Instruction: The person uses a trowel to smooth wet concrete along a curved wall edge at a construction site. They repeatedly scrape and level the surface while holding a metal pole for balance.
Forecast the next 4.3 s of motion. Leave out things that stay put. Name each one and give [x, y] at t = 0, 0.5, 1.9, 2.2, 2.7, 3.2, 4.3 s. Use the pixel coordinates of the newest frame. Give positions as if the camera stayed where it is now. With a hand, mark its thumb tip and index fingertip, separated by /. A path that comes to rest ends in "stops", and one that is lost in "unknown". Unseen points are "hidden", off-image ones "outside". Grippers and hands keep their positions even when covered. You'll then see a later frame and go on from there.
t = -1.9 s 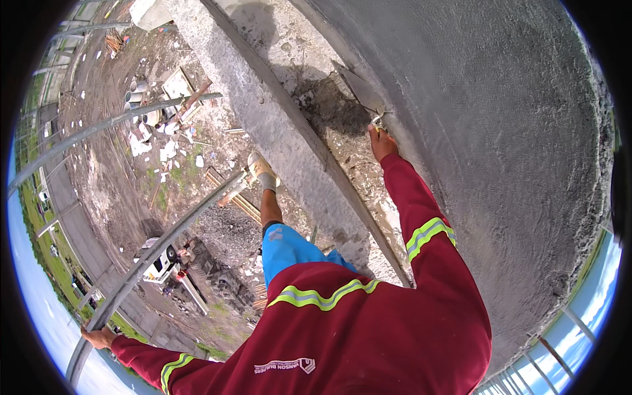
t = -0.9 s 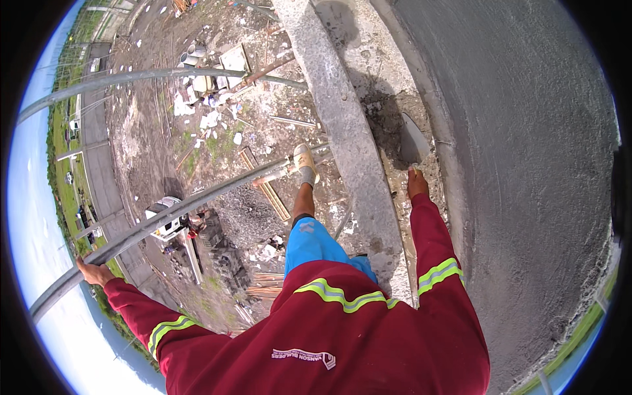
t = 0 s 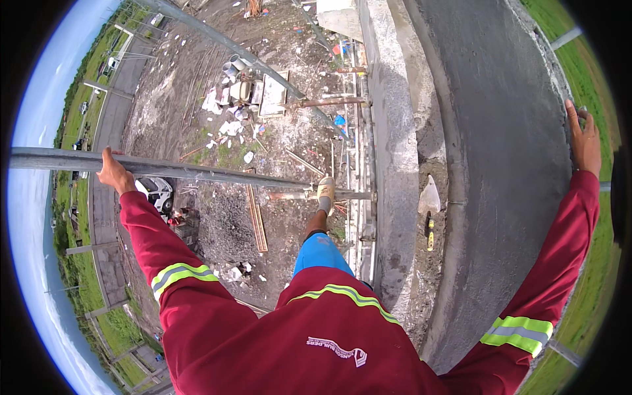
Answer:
left hand: [108, 147]/[110, 153] [108, 146]/[109, 149] [100, 159]/[106, 160] [107, 150]/[110, 156] [110, 153]/[110, 155] [106, 149]/[110, 154] [99, 156]/[107, 160]
right hand: [568, 113]/[579, 107] [577, 112]/[579, 117] [584, 128]/[585, 133] [584, 141]/[586, 130] [585, 137]/[584, 134] [583, 137]/[584, 137] [440, 214]/[447, 216]

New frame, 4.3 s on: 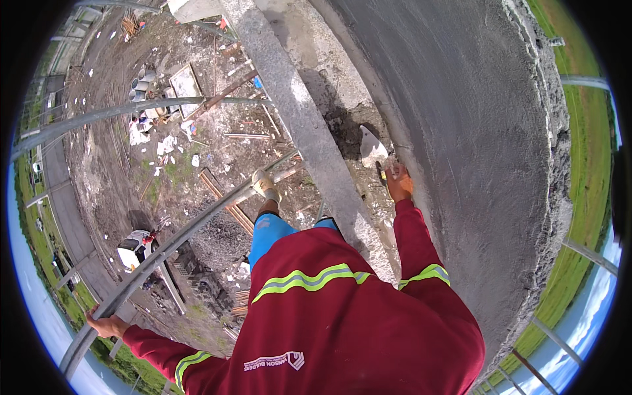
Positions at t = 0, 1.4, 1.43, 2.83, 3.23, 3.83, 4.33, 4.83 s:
metal trowel with yellow and black handle: [374, 152] [383, 150] [384, 151] [374, 149] [364, 154] [361, 148] [355, 131] [309, 78]
right hand: [388, 166]/[397, 163] [386, 178]/[388, 175] [388, 179]/[391, 177] [375, 174]/[382, 175] [365, 181]/[373, 179] [362, 167]/[366, 168] [369, 152]/[370, 163] [343, 120]/[343, 132]

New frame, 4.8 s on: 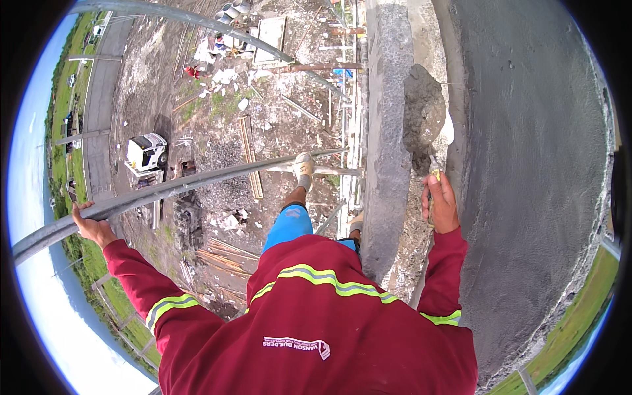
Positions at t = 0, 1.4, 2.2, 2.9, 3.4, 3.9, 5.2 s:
metal trowel with yellow and black handle: [433, 128] [414, 175] [421, 164] [339, 76] [431, 215] [406, 228] [404, 206]
right hand: [432, 177]/[423, 185] [404, 200]/[411, 199] [423, 188]/[417, 199] [366, 120]/[378, 116] [420, 239]/[422, 240] [399, 248]/[399, 252] [396, 226]/[392, 232]

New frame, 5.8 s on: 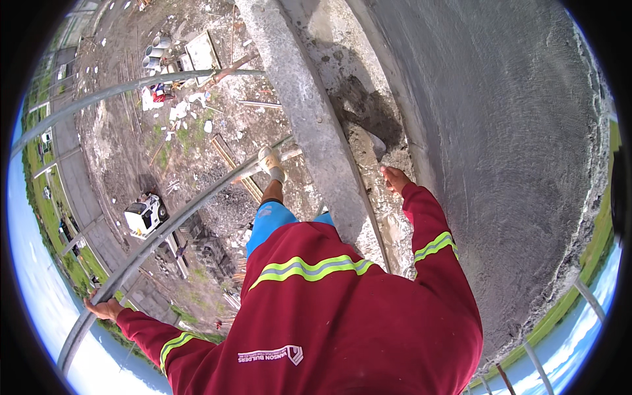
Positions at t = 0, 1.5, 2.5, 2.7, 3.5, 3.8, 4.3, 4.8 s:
metal trowel with yellow and black handle: [375, 147] [394, 153] [366, 141] [363, 120] [362, 64] [239, 64] [359, 99] [350, 104]
right hand: [382, 166]/[385, 179] [399, 186]/[406, 185] [366, 160]/[371, 163] [363, 138]/[371, 139] [370, 100]/[370, 112] [282, 99]/[296, 87] [365, 125]/[374, 123] [431, 61]/[454, 39]

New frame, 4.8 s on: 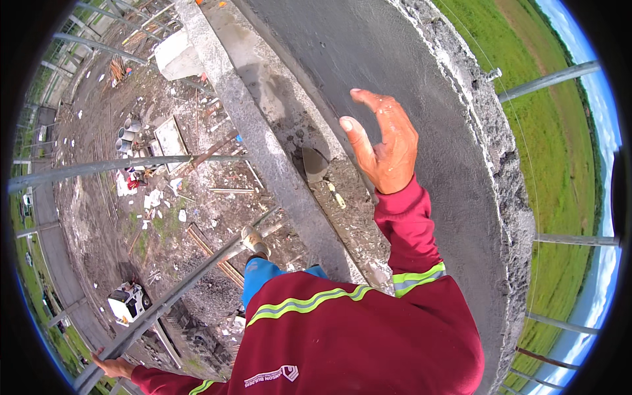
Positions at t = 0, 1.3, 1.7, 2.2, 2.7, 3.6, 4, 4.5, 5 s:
metal trowel with yellow and black handle: [318, 171] [318, 171] [318, 171] [318, 171] [318, 171] [354, 220] [340, 204] [326, 175] [334, 185]
left hand: [91, 353]/[98, 350] [106, 372]/[104, 361] [105, 369]/[103, 357] [96, 355]/[99, 353] [92, 355]/[97, 354] [86, 359]/[92, 358] stops
right hand: [359, 127]/[370, 108] [510, 87]/[512, 88] [503, 77]/[499, 84] [491, 93]/[498, 84] [352, 179]/[354, 179] [361, 243]/[367, 247] [347, 228]/[353, 232] [334, 201]/[342, 201] [344, 207]/[345, 218]

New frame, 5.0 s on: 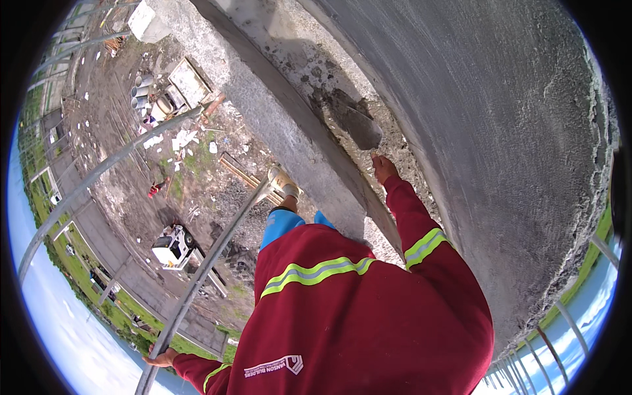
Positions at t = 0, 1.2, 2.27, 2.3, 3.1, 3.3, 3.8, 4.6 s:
metal trowel with yellow and black handle: [364, 133] [371, 146] [373, 126] [372, 131] [366, 127] [364, 109] [365, 117] [368, 96]
right hand: [376, 157]/[377, 166] [381, 170]/[380, 182] [379, 154]/[383, 162] [378, 159]/[381, 167] [369, 151]/[371, 161] [372, 127]/[368, 142] [370, 142]/[374, 151] [366, 127]/[377, 127]

